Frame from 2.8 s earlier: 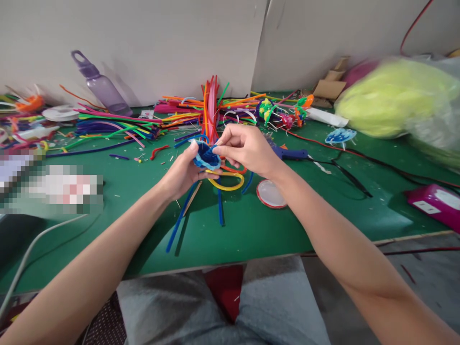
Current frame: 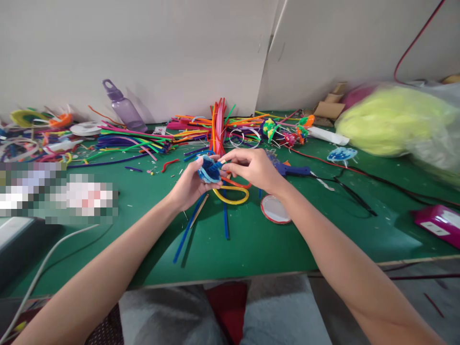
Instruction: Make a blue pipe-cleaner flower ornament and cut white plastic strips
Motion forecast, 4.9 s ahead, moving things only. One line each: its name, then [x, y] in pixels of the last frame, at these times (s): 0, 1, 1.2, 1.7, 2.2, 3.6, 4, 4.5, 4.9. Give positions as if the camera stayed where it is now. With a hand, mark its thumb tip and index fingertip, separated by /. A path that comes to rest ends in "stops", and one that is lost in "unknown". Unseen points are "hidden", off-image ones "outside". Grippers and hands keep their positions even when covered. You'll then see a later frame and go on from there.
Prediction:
left hand: [204, 156]/[219, 159] [204, 161]/[223, 156] [214, 169]/[217, 149] [202, 153]/[220, 168] [200, 153]/[226, 175] [197, 154]/[229, 184] [211, 169]/[217, 151] [209, 164]/[215, 156] [207, 162]/[215, 158]

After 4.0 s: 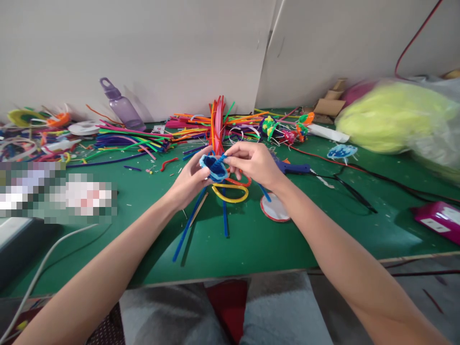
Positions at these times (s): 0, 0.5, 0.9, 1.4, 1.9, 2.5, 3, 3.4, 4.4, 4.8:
blue pipe-cleaner flower: [214, 168] [213, 167] [212, 168] [210, 166] [207, 169] [203, 171] [211, 168] [212, 165] stops
left hand: [210, 167]/[216, 149] [207, 162]/[213, 154] [206, 160]/[214, 156] [209, 165]/[210, 152] [195, 150]/[217, 162] [193, 155]/[216, 174] [194, 152]/[226, 169] [224, 181]/[208, 143] [198, 152]/[221, 166] [201, 152]/[222, 159]
right hand: [223, 161]/[225, 161] [221, 162]/[222, 161] [219, 166]/[223, 161] [222, 161]/[226, 163] [220, 163]/[218, 155] [220, 168]/[215, 160] [222, 164]/[222, 162] [223, 161]/[227, 161] [219, 164]/[219, 154] [222, 158]/[225, 159]

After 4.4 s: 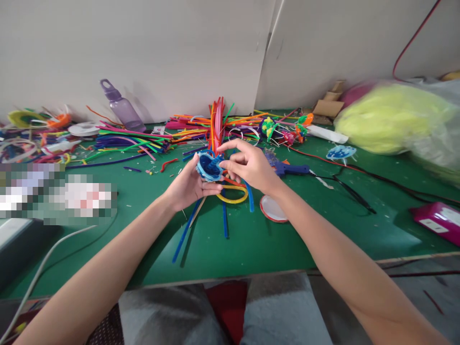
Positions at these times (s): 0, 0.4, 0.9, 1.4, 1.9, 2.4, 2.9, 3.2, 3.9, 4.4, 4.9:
blue pipe-cleaner flower: [210, 167] [212, 165] [211, 164] [208, 167] [208, 175] [212, 166] [208, 171] [213, 172] [211, 176] [211, 180] [215, 184]
left hand: [198, 153]/[220, 167] [200, 153]/[222, 160] [221, 181]/[210, 144] [199, 155]/[217, 160] [196, 153]/[224, 179] [211, 168]/[213, 147] [199, 153]/[220, 167] [215, 170]/[217, 159] [213, 169]/[211, 169] [215, 172]/[214, 173] [217, 175]/[215, 179]
right hand: [219, 165]/[219, 156] [222, 159]/[225, 160] [221, 157]/[227, 159] [219, 163]/[224, 163] [217, 167]/[223, 168] [221, 156]/[230, 162] [218, 164]/[224, 166] [218, 165]/[225, 169] [215, 171]/[219, 173] [220, 160]/[215, 169] [212, 173]/[206, 177]

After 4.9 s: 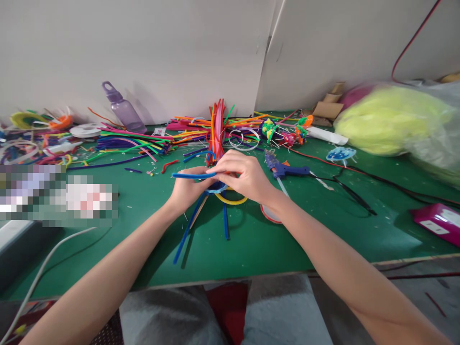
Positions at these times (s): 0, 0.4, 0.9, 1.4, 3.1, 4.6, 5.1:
blue pipe-cleaner flower: [216, 185] [218, 188] [222, 199] [222, 196] [192, 161] [198, 168] [200, 169]
scissors with yellow and orange handles: [230, 196] [230, 196] [230, 196] [230, 196] [248, 130] [234, 156] [233, 154]
left hand: [218, 176]/[216, 180] [224, 184]/[222, 181] [229, 197]/[228, 193] [229, 191]/[227, 190] [189, 155]/[188, 155] [198, 162]/[196, 161] unknown
right hand: [213, 174]/[207, 178] [218, 170]/[215, 165] [221, 189]/[221, 191] [213, 177]/[217, 180] [245, 135]/[242, 145] [238, 163]/[241, 149] [235, 164]/[242, 151]

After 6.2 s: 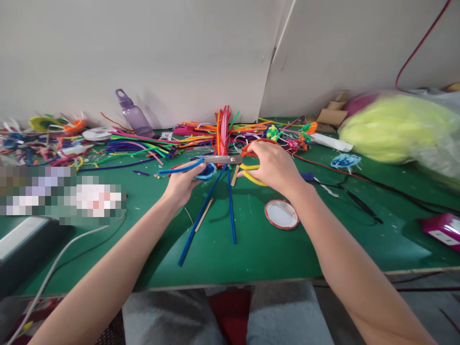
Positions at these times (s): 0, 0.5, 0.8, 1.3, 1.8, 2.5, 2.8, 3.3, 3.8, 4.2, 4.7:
blue pipe-cleaner flower: [206, 171] [206, 172] [205, 173] [205, 174] [211, 173] [220, 200] [220, 200] [220, 195] [220, 186] [222, 188] [225, 192]
scissors with yellow and orange handles: [239, 161] [235, 162] [235, 162] [236, 165] [247, 156] [229, 179] stops
blue hot glue gun: [306, 177] [306, 177] [306, 177] [306, 177] [306, 177] [306, 177] [306, 177] [306, 177] [306, 177] [290, 174] [280, 171]
left hand: [208, 164]/[206, 163] [207, 166]/[203, 164] [205, 166]/[202, 166] [207, 167]/[202, 167] [212, 170]/[209, 168] [227, 195]/[225, 196] [228, 195]/[225, 196] [224, 190]/[224, 190] [225, 183]/[220, 185] [227, 185]/[223, 186] [229, 189]/[226, 188]
right hand: [241, 170]/[247, 155] [240, 168]/[244, 155] [242, 167]/[245, 157] [241, 175]/[247, 166] [247, 163]/[257, 156] [228, 182]/[223, 185] [226, 184]/[225, 188] [219, 179]/[219, 185] [226, 170]/[225, 173] [246, 162]/[242, 158] [288, 178]/[283, 169]

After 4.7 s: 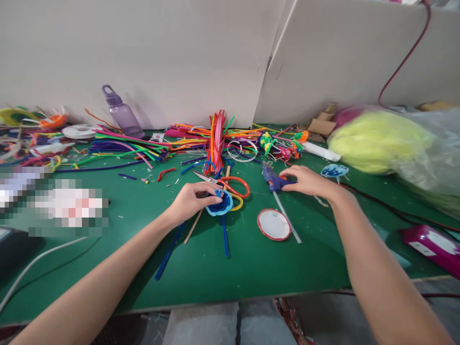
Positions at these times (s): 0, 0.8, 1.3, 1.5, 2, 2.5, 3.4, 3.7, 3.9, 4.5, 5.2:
blue pipe-cleaner flower: [218, 202] [215, 196] [215, 197] [216, 197] [216, 197] [217, 197] [213, 191] [214, 193] [215, 194] [218, 196] [218, 199]
blue hot glue gun: [274, 180] [257, 199] [255, 199] [254, 200] [253, 199] [253, 198] [278, 157] [268, 177] [266, 178] [268, 182] [268, 182]
left hand: [223, 199]/[220, 198] [218, 193]/[210, 194] [219, 194]/[210, 195] [219, 194]/[211, 195] [219, 194]/[212, 195] [220, 194]/[213, 195] [215, 187]/[208, 189] [217, 189]/[208, 192] [218, 191]/[210, 194] [223, 197]/[217, 197] [224, 199]/[219, 199]
right hand: [282, 187]/[277, 178] [274, 212]/[264, 206] [271, 213]/[261, 204] [270, 213]/[261, 205] [269, 211]/[261, 204] [268, 209]/[262, 204] [280, 170]/[283, 160] [273, 184]/[272, 177] [270, 177]/[267, 167] [216, 198]/[218, 191] [220, 198]/[221, 194]

